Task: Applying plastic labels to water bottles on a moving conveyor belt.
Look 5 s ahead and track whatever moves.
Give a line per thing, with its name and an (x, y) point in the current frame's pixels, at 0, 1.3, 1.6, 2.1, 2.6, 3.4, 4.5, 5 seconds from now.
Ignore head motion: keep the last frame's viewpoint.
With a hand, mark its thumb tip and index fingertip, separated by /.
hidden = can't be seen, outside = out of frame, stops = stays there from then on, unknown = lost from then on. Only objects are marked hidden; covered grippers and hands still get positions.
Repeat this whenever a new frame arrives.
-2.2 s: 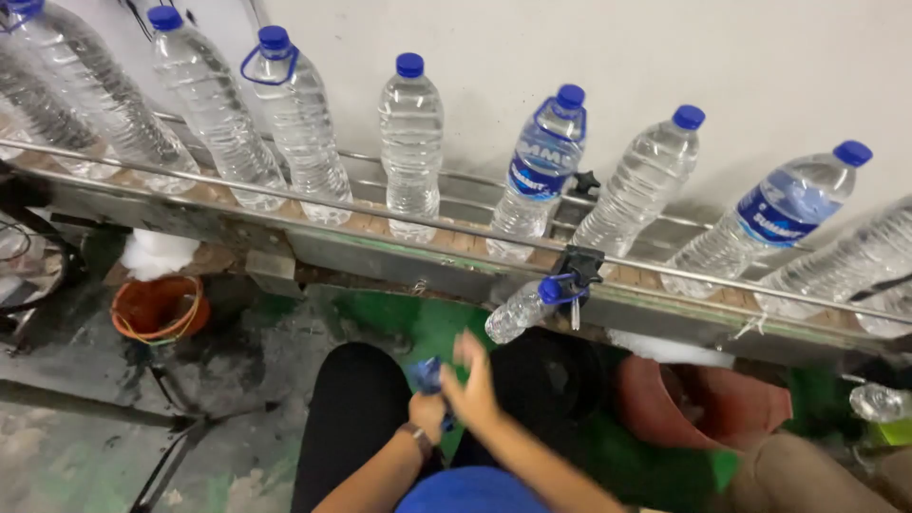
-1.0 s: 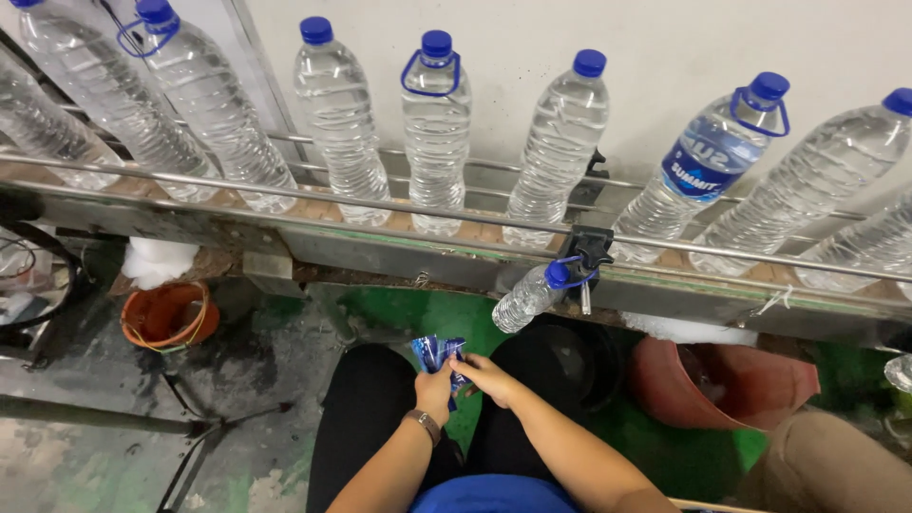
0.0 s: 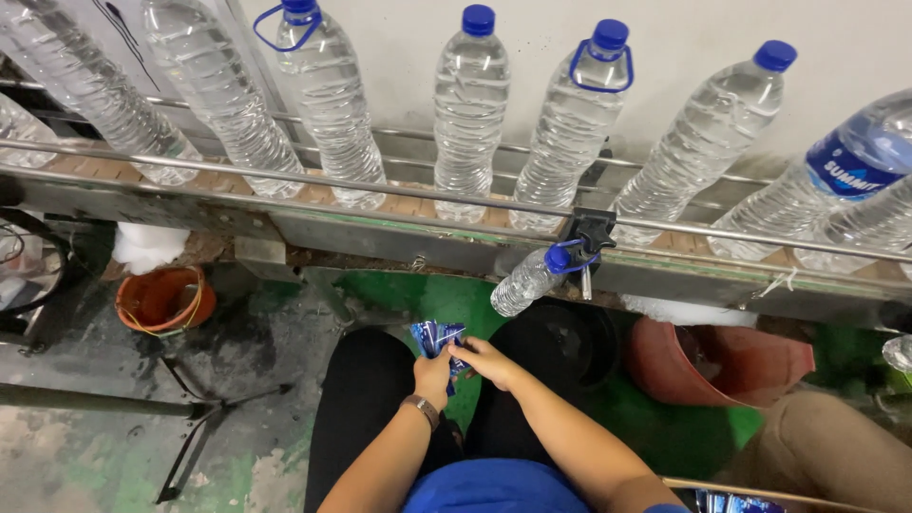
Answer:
blue plastic sleeve label: hidden (509, 234) (536, 8) (524, 123) (597, 134) (597, 134) (597, 134) hidden
blue plastic sleeve label: hidden hidden hidden hidden (437, 350) (557, 73) (826, 140) (826, 140)
blue plastic sleeve label: hidden hidden hidden hidden hidden hidden (432, 283) (484, 76)
left hand: (455, 343)/(450, 355) (464, 334)/(475, 343) (467, 347)/(472, 352) (456, 352)/(453, 351) (439, 334)/(449, 338) (457, 349)/(457, 346) (439, 335)/(452, 342) (454, 346)/(453, 343)
right hand: (444, 345)/(449, 349) (486, 267)/(498, 264) (509, 16)/(530, 35) (482, 148)/(566, 98) (447, 352)/(454, 362) (546, 98)/(605, 35) (436, 329)/(443, 316) (454, 109)/(500, 37)

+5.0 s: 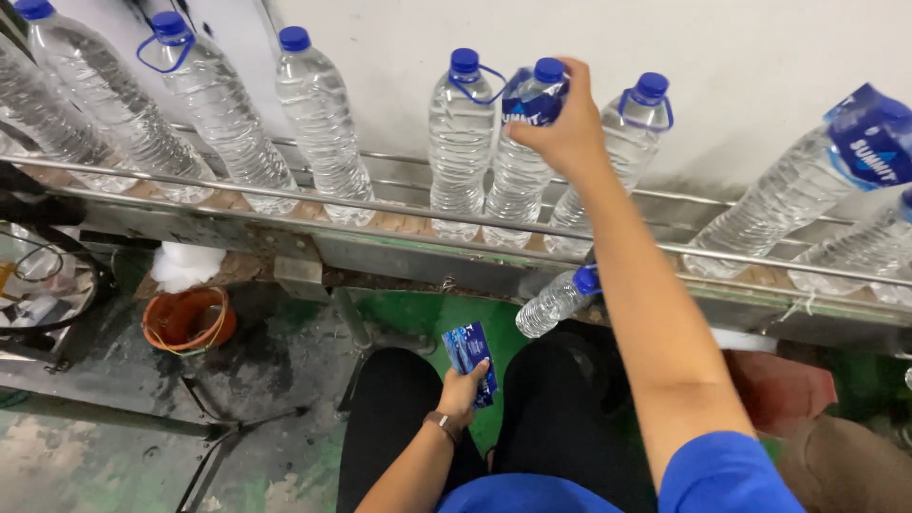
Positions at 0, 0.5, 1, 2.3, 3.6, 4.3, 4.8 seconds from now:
stack of blue plastic labels: (470, 361) (465, 354) (471, 363) (452, 361) (472, 363) (472, 365) (464, 356)
blue plastic sleeve label: (533, 100) (592, 149) (592, 149) (592, 149) hidden hidden hidden
blue plastic sleeve label: hidden hidden (474, 178) outside stops
blue plastic sleeve label: hidden hidden hidden hidden (585, 53) (679, 128) (765, 148)
left hand: (487, 360)/(484, 359) (481, 352)/(479, 354) (477, 349)/(488, 356) (465, 363)/(464, 360) (486, 362)/(494, 360) (485, 365)/(480, 362) (483, 351)/(479, 350)
right hand: (506, 129)/(550, 65) (521, 272)/(552, 244) (462, 236)/(475, 221) (479, 353)/(482, 334) (570, 78)/(584, 69) (623, 147)/(735, 110) (498, 338)/(509, 320)

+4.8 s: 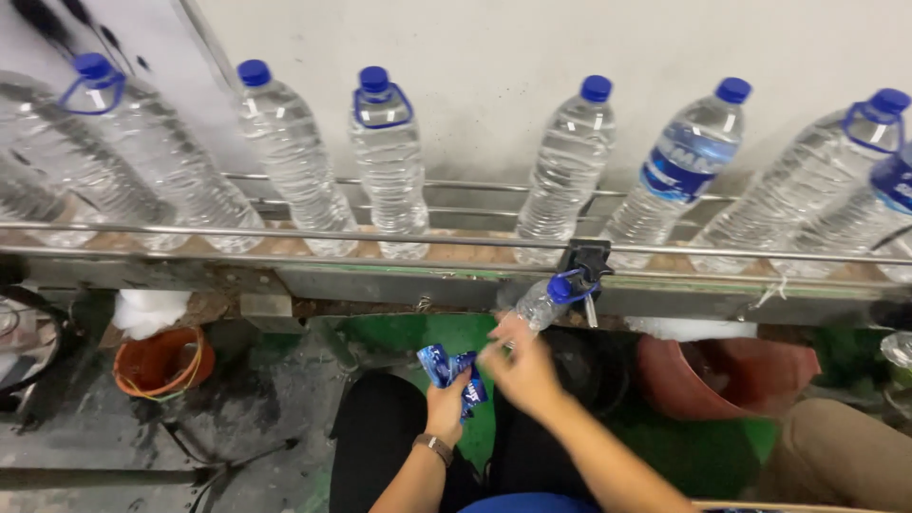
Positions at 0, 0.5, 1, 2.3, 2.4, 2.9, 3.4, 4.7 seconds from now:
blue plastic sleeve label: hidden (538, 76) (534, 130) (705, 163) (705, 163) (705, 163) (705, 163) hidden
blue plastic sleeve label: hidden hidden hidden (466, 362) (471, 357) (555, 124) (634, 141) (795, 161)
right hand: (481, 354)/(491, 335) (521, 113)/(531, 111) (536, 137)/(614, 40) (472, 372)/(481, 378) (478, 364)/(472, 369) (531, 152)/(532, 98) (596, 167)/(694, 97) (471, 397)/(488, 357)

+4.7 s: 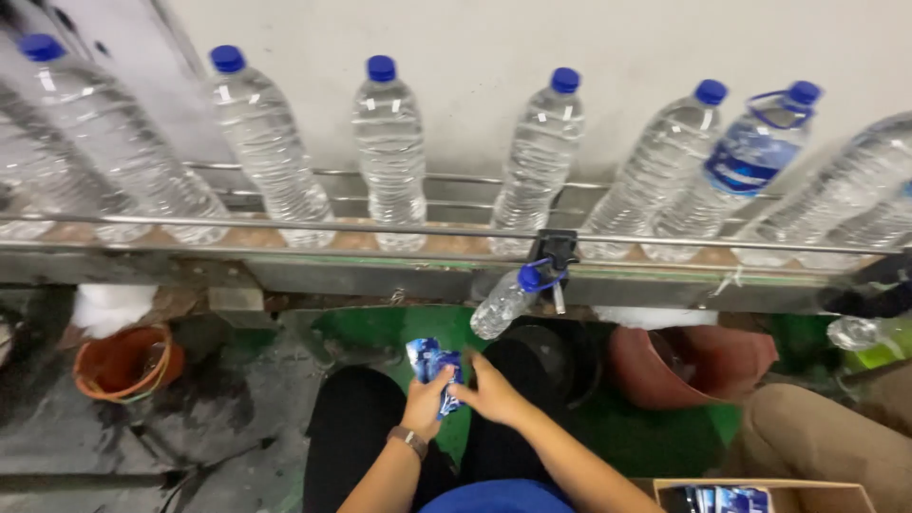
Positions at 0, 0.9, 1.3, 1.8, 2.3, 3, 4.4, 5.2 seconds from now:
stack of blue plastic labels: (435, 370) (434, 368) (424, 365) (428, 370) (427, 364) (426, 369) (421, 360) (419, 397)
blue plastic sleeve label: hidden (485, 152) (595, 182) (595, 182) (595, 182) (595, 182) (595, 182) hidden
blue plastic sleeve label: hidden hidden hidden (391, 50) (402, 149) (520, 163) outside outside
blue plastic sleeve label: hidden hidden hidden hidden hidden hidden (425, 317) (491, 79)
left hand: (451, 367)/(451, 366) (453, 371)/(450, 365) (441, 358)/(441, 361) (436, 368)/(443, 359) (444, 365)/(443, 363) (441, 364)/(437, 362) (429, 362)/(439, 342) (448, 396)/(447, 401)
right hand: (448, 387)/(464, 348) (479, 169)/(554, 103) (440, 335)/(448, 300) (412, 84)/(417, 29) (416, 173)/(471, 107) (511, 194)/(566, 121) (459, 306)/(443, 298) (468, 146)/(480, 79)

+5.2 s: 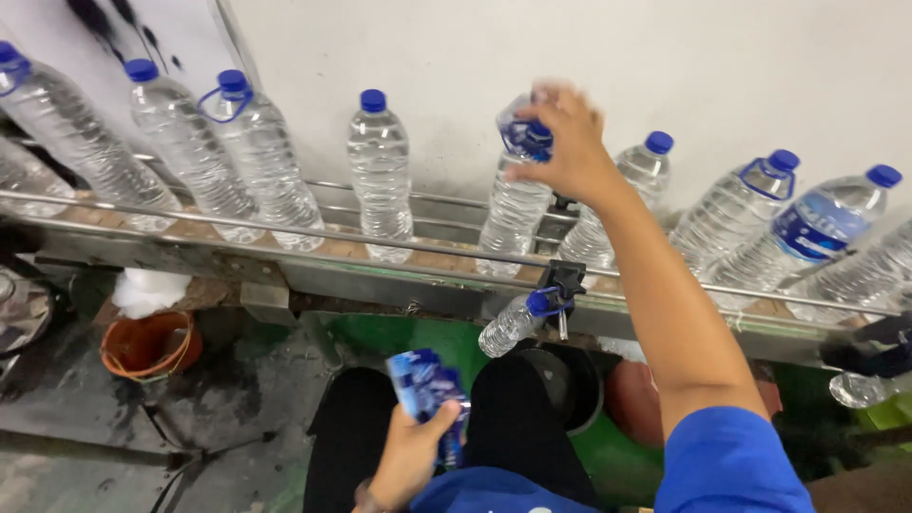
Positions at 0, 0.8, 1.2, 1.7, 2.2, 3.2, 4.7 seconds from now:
stack of blue plastic labels: (429, 399) (376, 416) (401, 394) (408, 368) (433, 392) (410, 388) (416, 394)
blue plastic sleeve label: (527, 131) (650, 146) (676, 199) (758, 206) (758, 206) (758, 206) hidden
blue plastic sleeve label: hidden hidden hidden (469, 366) (514, 141) (642, 197) (642, 197)
blue plastic sleeve label: hidden hidden hidden hidden hidden (436, 375) (803, 227)
left hand: (456, 402)/(454, 406) (399, 417)/(396, 419) (429, 399)/(420, 390) (437, 365)/(443, 369) (457, 396)/(458, 391) (437, 385)/(432, 376) (438, 392)/(435, 386)
right hand: (498, 176)/(515, 117) (621, 181)/(693, 107) (629, 211)/(741, 187) (484, 379)/(480, 375) (496, 170)/(502, 118) (436, 403)/(430, 386) (442, 404)/(442, 356)

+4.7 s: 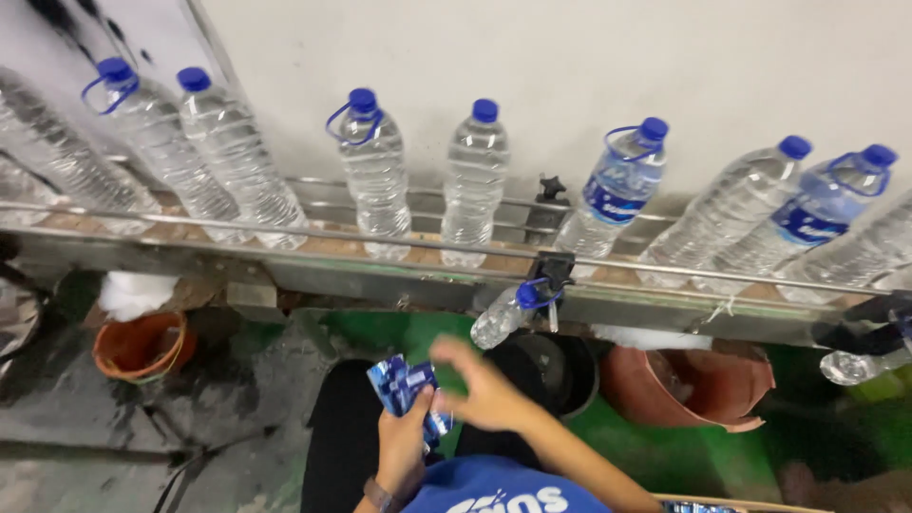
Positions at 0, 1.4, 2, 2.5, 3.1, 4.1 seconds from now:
blue plastic sleeve label: hidden (550, 185) (619, 192) stops
blue plastic sleeve label: hidden hidden (445, 220) (485, 131) (540, 179) (679, 196)
right hand: (433, 401)/(431, 353) (514, 211)/(605, 161) (438, 260)/(446, 246) (466, 167)/(526, 61) (511, 190)/(603, 134) (442, 132)/(458, 128)

